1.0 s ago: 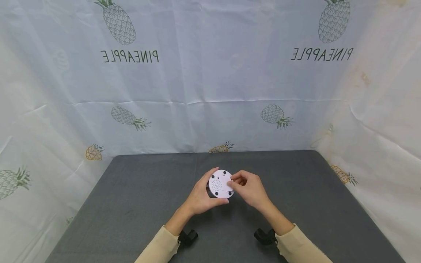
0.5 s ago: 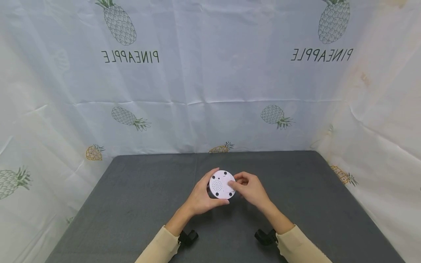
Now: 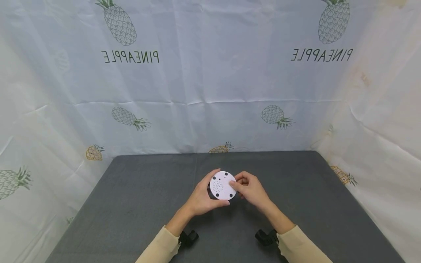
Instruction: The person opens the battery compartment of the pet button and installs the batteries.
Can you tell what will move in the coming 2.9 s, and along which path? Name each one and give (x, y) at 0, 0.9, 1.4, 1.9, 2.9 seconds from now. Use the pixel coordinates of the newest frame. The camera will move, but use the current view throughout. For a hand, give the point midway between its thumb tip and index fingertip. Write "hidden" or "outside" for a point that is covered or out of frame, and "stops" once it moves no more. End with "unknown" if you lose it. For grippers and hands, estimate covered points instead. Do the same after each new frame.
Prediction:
left hand: (225, 187) (224, 187) (219, 182) (218, 180) (224, 192)

